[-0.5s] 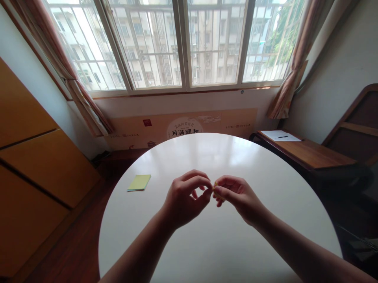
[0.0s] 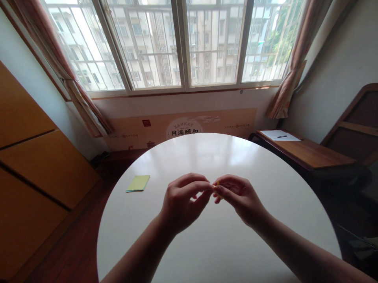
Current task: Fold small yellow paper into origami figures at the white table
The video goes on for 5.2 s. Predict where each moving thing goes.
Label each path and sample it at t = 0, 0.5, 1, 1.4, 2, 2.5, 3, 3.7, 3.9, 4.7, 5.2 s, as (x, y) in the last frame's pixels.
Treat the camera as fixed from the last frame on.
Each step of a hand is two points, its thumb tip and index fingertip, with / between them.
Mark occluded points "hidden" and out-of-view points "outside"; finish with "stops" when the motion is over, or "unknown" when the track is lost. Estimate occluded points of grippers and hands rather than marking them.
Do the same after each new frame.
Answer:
left hand: (210, 190)/(214, 193) (211, 191)/(216, 192) (209, 188)/(211, 187) (213, 187)/(214, 189) (216, 191)/(216, 193) (212, 184)/(211, 186) (205, 175)/(209, 182) (212, 180)/(211, 187) (212, 182)/(212, 186) (206, 176)/(208, 175) (212, 184)/(211, 187)
right hand: (215, 190)/(213, 189) (216, 191)/(215, 189) (220, 184)/(219, 186) (216, 188)/(215, 184) (216, 188)/(216, 189) (214, 187)/(213, 183) (211, 185)/(210, 186) (213, 182)/(204, 193) (213, 183)/(204, 194) (213, 184)/(214, 188) (211, 186)/(211, 188)

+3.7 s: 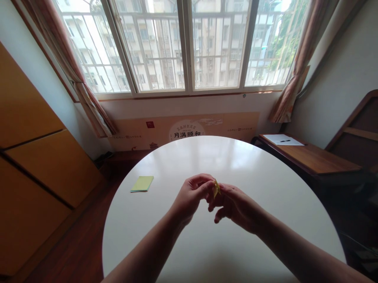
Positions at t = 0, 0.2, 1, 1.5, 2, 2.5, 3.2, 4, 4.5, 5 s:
small yellow origami crane: (216, 188) (216, 188) (216, 184) (215, 185) (216, 190) (217, 191) (221, 190) (223, 190) (226, 189) (229, 184)
left hand: (217, 183)/(215, 190) (217, 184)/(216, 188) (211, 179)/(213, 177) (217, 186)/(216, 189) (213, 188)/(214, 189) (212, 192)/(216, 194) (213, 194)/(220, 196) (216, 196)/(221, 195) (214, 194)/(218, 198) (219, 195)/(223, 192)
right hand: (218, 184)/(208, 195) (218, 185)/(209, 196) (218, 186)/(218, 191) (216, 188)/(215, 190) (215, 192)/(216, 195) (216, 192)/(216, 196) (219, 193)/(218, 191) (220, 192)/(220, 192) (224, 190)/(224, 192) (225, 185)/(225, 189)

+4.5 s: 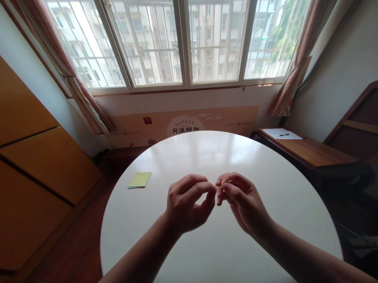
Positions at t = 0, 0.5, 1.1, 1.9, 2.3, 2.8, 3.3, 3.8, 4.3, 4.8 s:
small yellow origami crane: (223, 184) (227, 179) (219, 178) (211, 181) stops
left hand: (211, 189)/(215, 193) (217, 190)/(220, 187) (212, 177)/(211, 181) (208, 174)/(208, 179) (210, 175)/(208, 181) (209, 175)/(209, 182) (215, 183)/(210, 189) (214, 185)/(209, 191) (213, 185)/(209, 190) (216, 186)/(211, 190)
right hand: (222, 184)/(221, 187) (222, 179)/(222, 184) (216, 182)/(216, 181) (215, 177)/(208, 180) (215, 177)/(211, 183) (216, 178)/(216, 173) (215, 181)/(214, 174) (215, 180)/(215, 172) stops

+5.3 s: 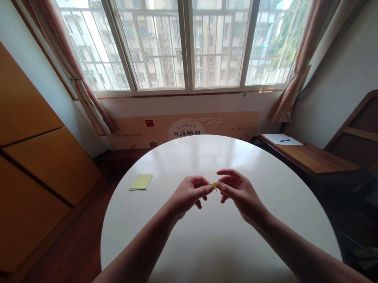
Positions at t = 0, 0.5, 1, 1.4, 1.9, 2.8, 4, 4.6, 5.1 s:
left hand: (216, 188)/(211, 192) (217, 188)/(210, 193) (217, 184)/(214, 186) (211, 185)/(214, 187) (210, 183)/(211, 186) (210, 184)/(213, 187) (218, 187)/(216, 192) stops
right hand: (217, 184)/(217, 175) (219, 182)/(218, 174) (217, 184)/(217, 185) (217, 186)/(216, 187) stops

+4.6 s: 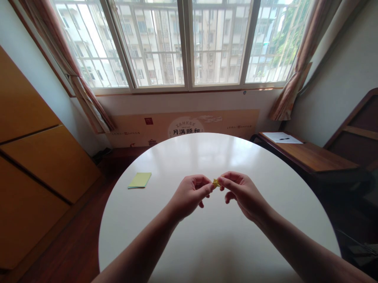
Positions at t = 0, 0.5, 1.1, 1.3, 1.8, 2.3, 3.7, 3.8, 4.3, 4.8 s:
small yellow origami crane: (216, 183) (216, 183) (216, 183) (216, 183) (212, 176) (216, 175) (257, 152) stops
left hand: (217, 185)/(213, 192) (218, 185)/(214, 192) (218, 186)/(214, 192) (217, 186)/(214, 192) (213, 182)/(212, 187) (200, 176)/(201, 180) stops
right hand: (218, 180)/(219, 186) (218, 179)/(219, 186) (218, 180)/(218, 186) (218, 180)/(218, 186) (215, 183)/(215, 179) (219, 174)/(219, 176) (261, 151)/(261, 149) (262, 150)/(262, 149) (261, 151)/(261, 149) (257, 149)/(257, 147)

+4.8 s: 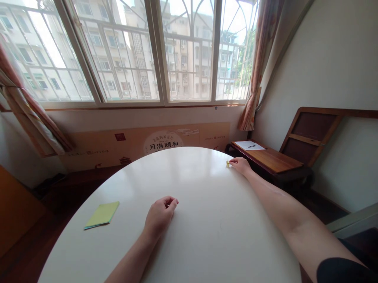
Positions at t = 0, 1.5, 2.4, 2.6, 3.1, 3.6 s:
left hand: (176, 201)/(178, 207) (172, 200)/(169, 203) (175, 209)/(172, 211) (175, 210)/(172, 209) (175, 206)/(171, 209) (173, 203)/(173, 208)
right hand: (230, 162)/(230, 160) (191, 188)/(189, 188) (188, 198)/(193, 202) (189, 201)/(201, 204) (188, 199)/(197, 203) (189, 195)/(191, 196)

